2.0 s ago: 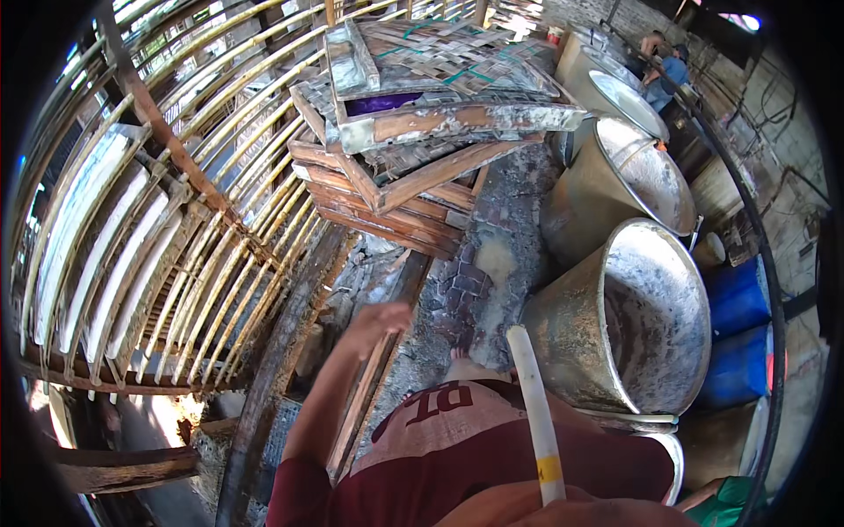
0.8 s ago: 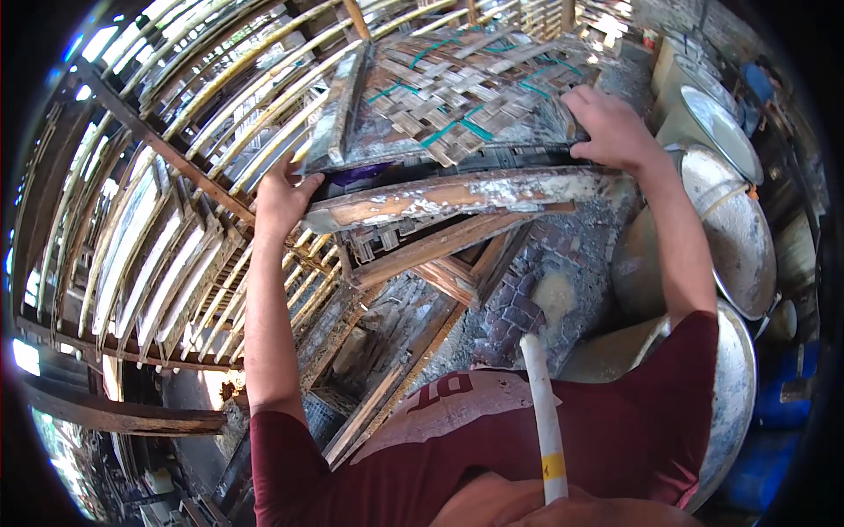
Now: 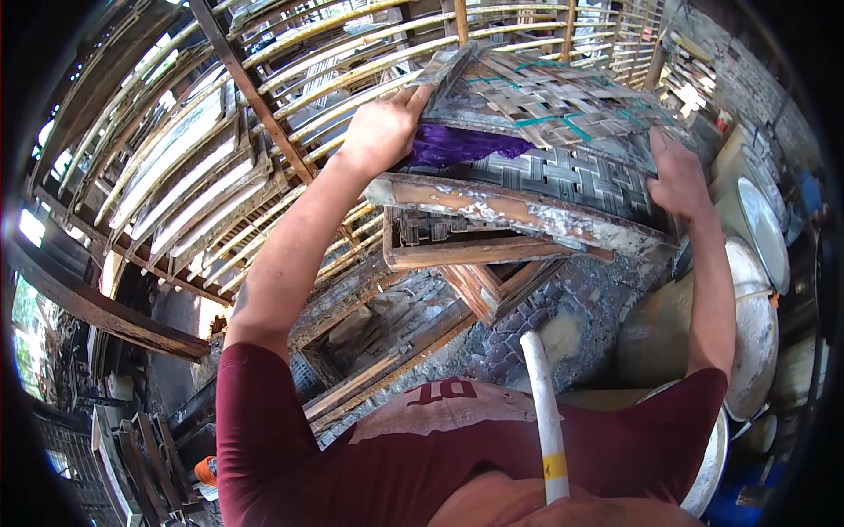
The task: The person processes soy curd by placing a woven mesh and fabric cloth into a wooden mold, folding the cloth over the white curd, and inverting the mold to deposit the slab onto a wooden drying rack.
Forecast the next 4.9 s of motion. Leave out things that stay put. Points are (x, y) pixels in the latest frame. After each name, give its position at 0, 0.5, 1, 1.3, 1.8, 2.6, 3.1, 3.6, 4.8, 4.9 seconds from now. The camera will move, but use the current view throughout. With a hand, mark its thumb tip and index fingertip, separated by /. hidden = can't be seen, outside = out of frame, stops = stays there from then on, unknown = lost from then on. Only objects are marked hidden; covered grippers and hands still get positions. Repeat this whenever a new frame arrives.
woven bamboo mat with green ties on a worn board: (547, 103) (518, 123) (519, 130) (481, 147) (441, 182) (437, 177) (426, 183) (385, 252) (339, 353) (338, 332)
white-stained wooden frame: (514, 211) (514, 211) (496, 209) (487, 265) (377, 301) (375, 320) (418, 346) (455, 415) (315, 451) (313, 449)
left hand: (409, 126)/(426, 85) (346, 114)/(341, 90) (380, 167)/(383, 184) (312, 183)/(318, 191) (297, 178)/(327, 180) (308, 131)/(309, 138) (259, 155)/(262, 164) (188, 296)/(189, 298) (326, 458)/(332, 458) (325, 454)/(329, 454)
right hand: (661, 172)/(656, 135) (588, 219)/(600, 176) (668, 217)/(654, 219) (581, 286)/(569, 286) (436, 346)/(431, 342) (638, 183)/(627, 187) (618, 136)/(611, 134) (523, 129)/(518, 128) (363, 237)/(364, 241) (365, 225)/(364, 232)

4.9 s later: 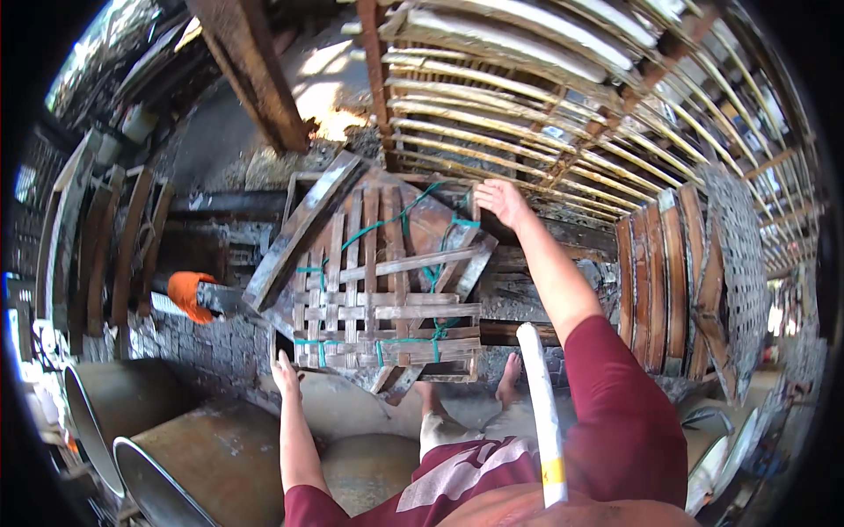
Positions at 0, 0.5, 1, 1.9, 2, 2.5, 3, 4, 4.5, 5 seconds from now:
gray tightly woven bamboo mat on a board: (741, 270) (741, 270) (739, 274) (730, 292) (733, 289) (701, 284) (687, 274) (528, 295) (448, 281) (667, 318)
brown wooden frame: (709, 290) (709, 290) (709, 290) (668, 329) (658, 312) (624, 400) (594, 255) (550, 385) (506, 352) (587, 351)
left hand: (280, 350)/(283, 351) (312, 290)/(290, 283) (684, 171)/(683, 179) (696, 285)/(683, 278) (662, 245)/(657, 242) (641, 181)/(640, 183) (637, 179)/(635, 185) (321, 335)/(323, 318) (303, 395)/(304, 377) (527, 361)/(506, 349)
right hand: (489, 180)/(480, 183) (721, 382)/(724, 355) (739, 361)/(731, 363) (730, 391)/(727, 389) (720, 393)/(719, 392) (761, 366)/(750, 367) (747, 324)/(743, 322) (606, 198)/(607, 197) (634, 183)/(626, 177) (745, 338)/(745, 325)

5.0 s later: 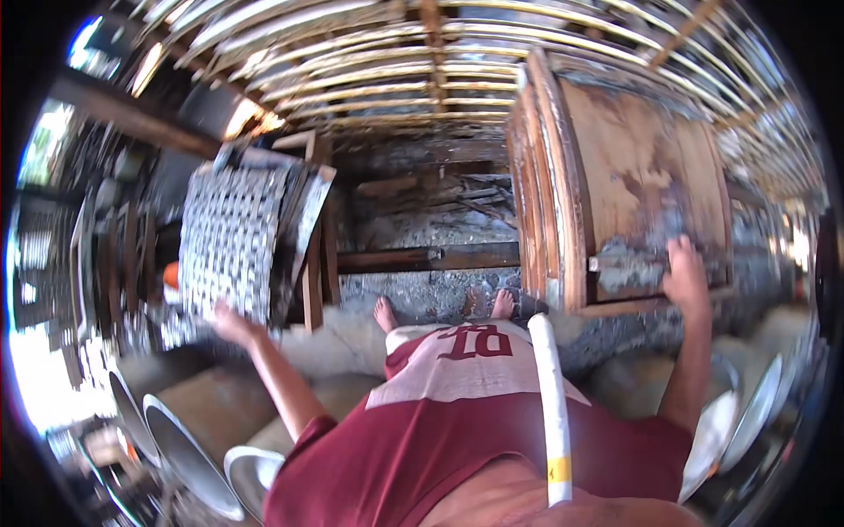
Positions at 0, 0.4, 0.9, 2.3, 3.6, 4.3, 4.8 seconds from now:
brown wooden lid with battens: (642, 184) (630, 175) (632, 186) (238, 249) (248, 245) stops
loosely woven bamboo mat with green cord: hidden hidden hidden (647, 165) (650, 179) (702, 163) (588, 60)
left hand: (224, 298)/(223, 291) (546, 239)/(525, 208) (598, 211)/(597, 191) (211, 331)/(223, 337) (590, 219)/(578, 196) (589, 139)/(574, 156) (384, 95)/(386, 80)
right hand: (676, 272)/(673, 248) (673, 246)/(670, 237) (700, 255)/(701, 243) (316, 223)/(335, 209) (687, 223)/(685, 210) (758, 152)/(760, 147) unknown

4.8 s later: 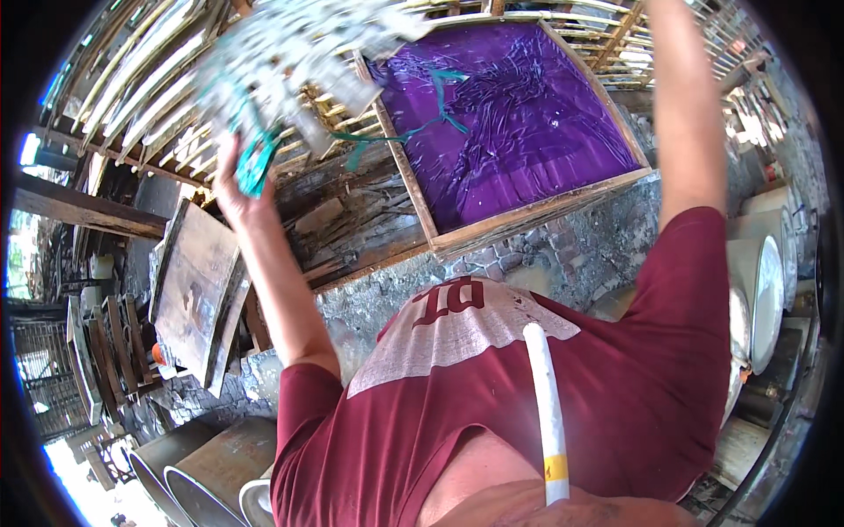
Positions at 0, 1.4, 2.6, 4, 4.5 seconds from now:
loosely woven bamboo mat with green cord: (310, 53) (198, 288) stops
purple cloth: (501, 119) (544, 130) (529, 116) (453, 142) (344, 134)
left hand: (230, 142)/(231, 131) (534, 72)/(518, 64) (592, 218)/(588, 212) (566, 151)/(561, 145) (143, 168)/(133, 182)
right hand: outside (525, 22)/(523, 21) outside (682, 122)/(680, 119) (650, 187)/(640, 162)

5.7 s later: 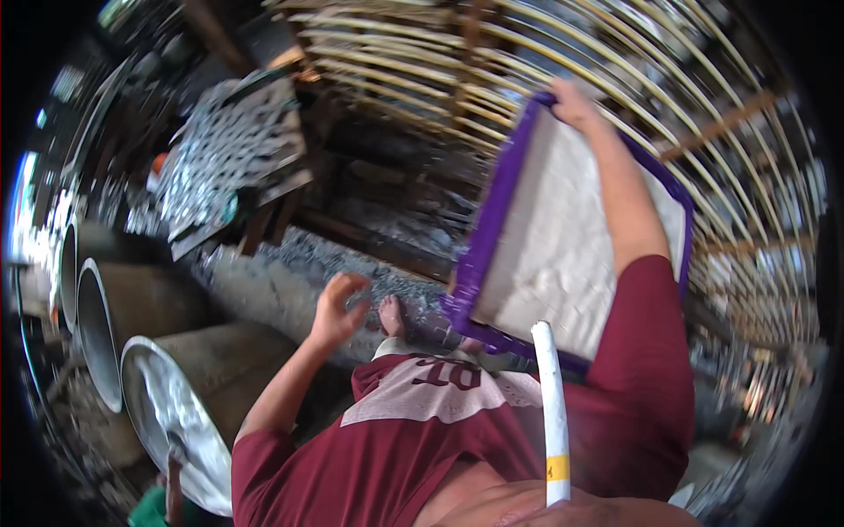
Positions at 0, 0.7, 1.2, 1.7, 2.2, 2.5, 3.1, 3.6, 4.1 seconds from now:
brown wooden lid with battens: (283, 138) (283, 138) (283, 138) (283, 138) (283, 138) (283, 138) (283, 138) (283, 138) (236, 149)
loosely woven bamboo mat with green cord: (224, 158) (235, 136) (189, 87) outside (616, 110) (662, 209) (595, 236) (591, 250) (591, 250)
purple cloth: (494, 217) (551, 352) stops
left hand: (362, 298)/(363, 287) (214, 186)/(220, 185) (144, 170)/(146, 159) (295, 75)/(322, 52) (532, 114)/(551, 103) (583, 162)/(592, 152) (543, 214)/(536, 213) (361, 208)/(363, 190) (182, 221)/(183, 239)
right hand: (561, 101)/(556, 93) (420, 248)/(418, 235) (598, 357)/(611, 341) (654, 377)/(655, 365) (710, 359)/(694, 348) (737, 340)/(719, 304) (670, 319)/(662, 311) (674, 318)/(675, 318) (378, 146)/(385, 154)

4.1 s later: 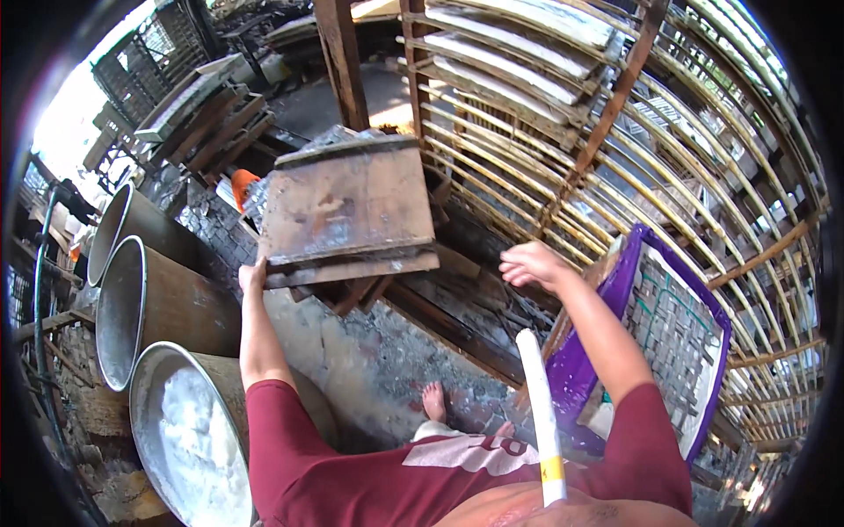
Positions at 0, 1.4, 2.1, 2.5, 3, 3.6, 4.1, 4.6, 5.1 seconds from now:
brown wooden lid with battens: (346, 202) (671, 379) (664, 381) (656, 374) (640, 368) (648, 380) (638, 387) (692, 388) (748, 329)
purple cloth: (576, 382) (576, 382) (576, 382) (598, 446) (607, 452) (585, 449) (589, 469) (700, 392) (704, 395)
square wooden mold: (580, 428) (580, 428) (580, 428) (591, 439) (591, 444) (566, 439) (570, 461) (595, 476) (717, 343)
left hand: (266, 250)/(259, 267) (575, 358)/(570, 373) (607, 361)/(595, 345) (567, 402)/(548, 378) (570, 396)/(564, 391) (535, 350)/(529, 352) (498, 400)/(501, 397) (479, 394)/(472, 368) (758, 396)/(784, 380)
right hand: (509, 253)/(508, 260) (689, 445)/(686, 451) (705, 430)/(712, 424) (676, 450)/(681, 436) (674, 463)/(671, 460) (645, 479)/(645, 477) (662, 458)/(680, 435) (665, 445)/(681, 415) (732, 344)/(712, 311)

